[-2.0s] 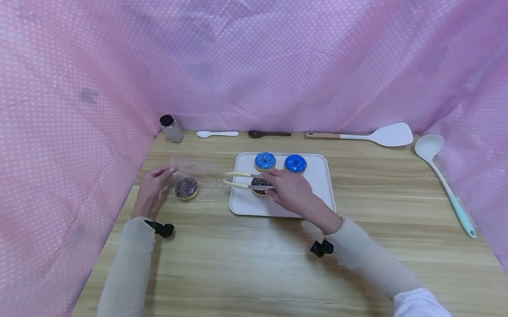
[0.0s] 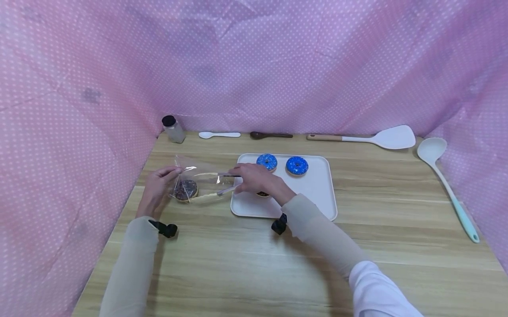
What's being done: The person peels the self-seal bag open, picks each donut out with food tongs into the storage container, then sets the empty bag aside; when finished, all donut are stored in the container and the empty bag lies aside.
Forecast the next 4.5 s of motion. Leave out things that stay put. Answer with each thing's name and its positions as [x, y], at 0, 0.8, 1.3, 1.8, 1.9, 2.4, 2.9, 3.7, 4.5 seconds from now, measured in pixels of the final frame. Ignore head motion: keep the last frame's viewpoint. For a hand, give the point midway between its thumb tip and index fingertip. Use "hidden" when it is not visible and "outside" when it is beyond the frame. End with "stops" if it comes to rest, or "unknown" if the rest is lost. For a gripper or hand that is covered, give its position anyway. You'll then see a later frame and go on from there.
cream-tipped metal food tongs: [219, 184] [223, 181] [238, 182] [262, 182] [269, 181] [307, 180] [326, 192] [330, 196] [384, 179]
chocolate sprinkled donut: [186, 190] [189, 184] [205, 182] [225, 178] [231, 175] [269, 168] [288, 178] [291, 185] [291, 185]
left hand: [177, 169] [175, 169] [175, 168] [171, 167] [170, 167] [167, 167] [163, 166] [163, 166] [174, 173]
right hand: [228, 184] [231, 183] [249, 183] [275, 184] [282, 183] [323, 186] [342, 199] [347, 204] [385, 193]

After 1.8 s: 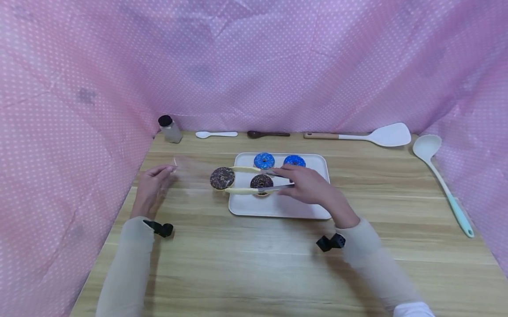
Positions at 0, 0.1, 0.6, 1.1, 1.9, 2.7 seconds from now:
cream-tipped metal food tongs: [260, 180] [267, 180] [305, 178] [324, 190] [328, 194] [381, 176]
chocolate sprinkled donut: [222, 178] [229, 175] [266, 167] [286, 177] [288, 184] [288, 184]
right hand: [273, 183] [280, 182] [321, 184] [339, 197] [345, 201] [382, 190]

